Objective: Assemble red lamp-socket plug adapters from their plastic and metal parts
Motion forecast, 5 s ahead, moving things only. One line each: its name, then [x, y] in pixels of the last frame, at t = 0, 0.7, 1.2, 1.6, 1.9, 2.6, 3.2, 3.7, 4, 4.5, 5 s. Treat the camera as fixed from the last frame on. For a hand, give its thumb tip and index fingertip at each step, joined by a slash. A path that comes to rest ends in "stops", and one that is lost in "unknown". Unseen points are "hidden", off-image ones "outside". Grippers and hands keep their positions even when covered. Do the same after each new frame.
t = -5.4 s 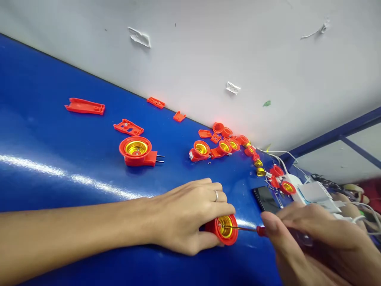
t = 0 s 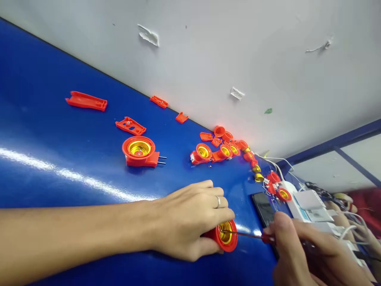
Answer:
red lamp-socket plug adapter: [225, 234] [223, 235] [224, 234] [223, 234] [223, 234] [221, 235] [225, 248] [231, 243] [247, 266] [252, 263] [258, 221]
red-handled screwdriver: hidden [264, 235] [264, 233] [265, 231] [264, 233] [254, 244] [261, 259] [299, 282] outside hidden hidden
left hand: [222, 247]/[226, 228] [222, 249]/[223, 230] [221, 248]/[224, 229] [221, 251]/[229, 224] [220, 252]/[227, 225] [215, 268]/[212, 228] [216, 281]/[232, 237] [216, 251]/[211, 231] outside/[228, 252] [229, 249]/[224, 232] [234, 192]/[230, 168]

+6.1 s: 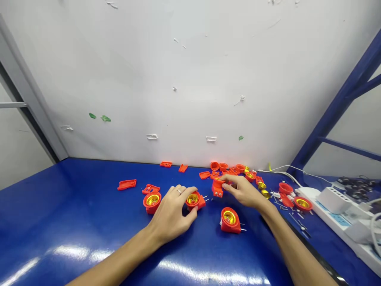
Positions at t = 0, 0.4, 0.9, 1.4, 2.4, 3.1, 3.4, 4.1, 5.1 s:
red lamp-socket plug adapter: [195, 201] [203, 205] [204, 209] [201, 201] [201, 203] [200, 200] [201, 203] [200, 200] [201, 205]
left hand: [194, 205]/[198, 191] [200, 210]/[204, 195] [204, 213]/[203, 199] [199, 206]/[201, 194] [202, 209]/[201, 194] [200, 207]/[198, 191] [201, 209]/[198, 192] [200, 206]/[198, 191] [201, 210]/[201, 199]
right hand: [218, 188]/[217, 183] [219, 188]/[219, 181] [222, 186]/[221, 183] [217, 206]/[218, 211] [215, 214]/[217, 210] [213, 210]/[212, 208] [215, 213]/[217, 202] [213, 205]/[211, 203] [221, 198]/[218, 195]

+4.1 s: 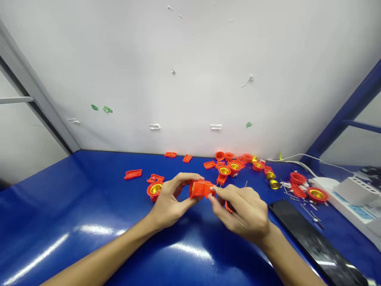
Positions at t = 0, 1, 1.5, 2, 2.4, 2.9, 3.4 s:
red lamp-socket plug adapter: [229, 207] [229, 207] [226, 204] [232, 195] [226, 202] [223, 205] [224, 207]
red-handled screwdriver: [246, 184] hidden hidden hidden [265, 198] [255, 197] [259, 201]
red lamp-socket plug adapter: [201, 189] [204, 194] [202, 197] stops
red lamp-socket plug adapter: [155, 191] [155, 191] [155, 191] [155, 191] [173, 190] [191, 200] [190, 201]
left hand: [202, 195]/[199, 180] [203, 199]/[203, 188] [207, 203]/[201, 176] [191, 181]/[190, 176] [180, 167]/[177, 162] [202, 188]/[202, 178] [205, 199]/[206, 187]
right hand: [214, 195]/[213, 193] [223, 187]/[221, 185] [228, 211]/[221, 198] [228, 198]/[229, 188] [217, 203]/[217, 191] [210, 202]/[209, 189] [212, 191]/[212, 179]

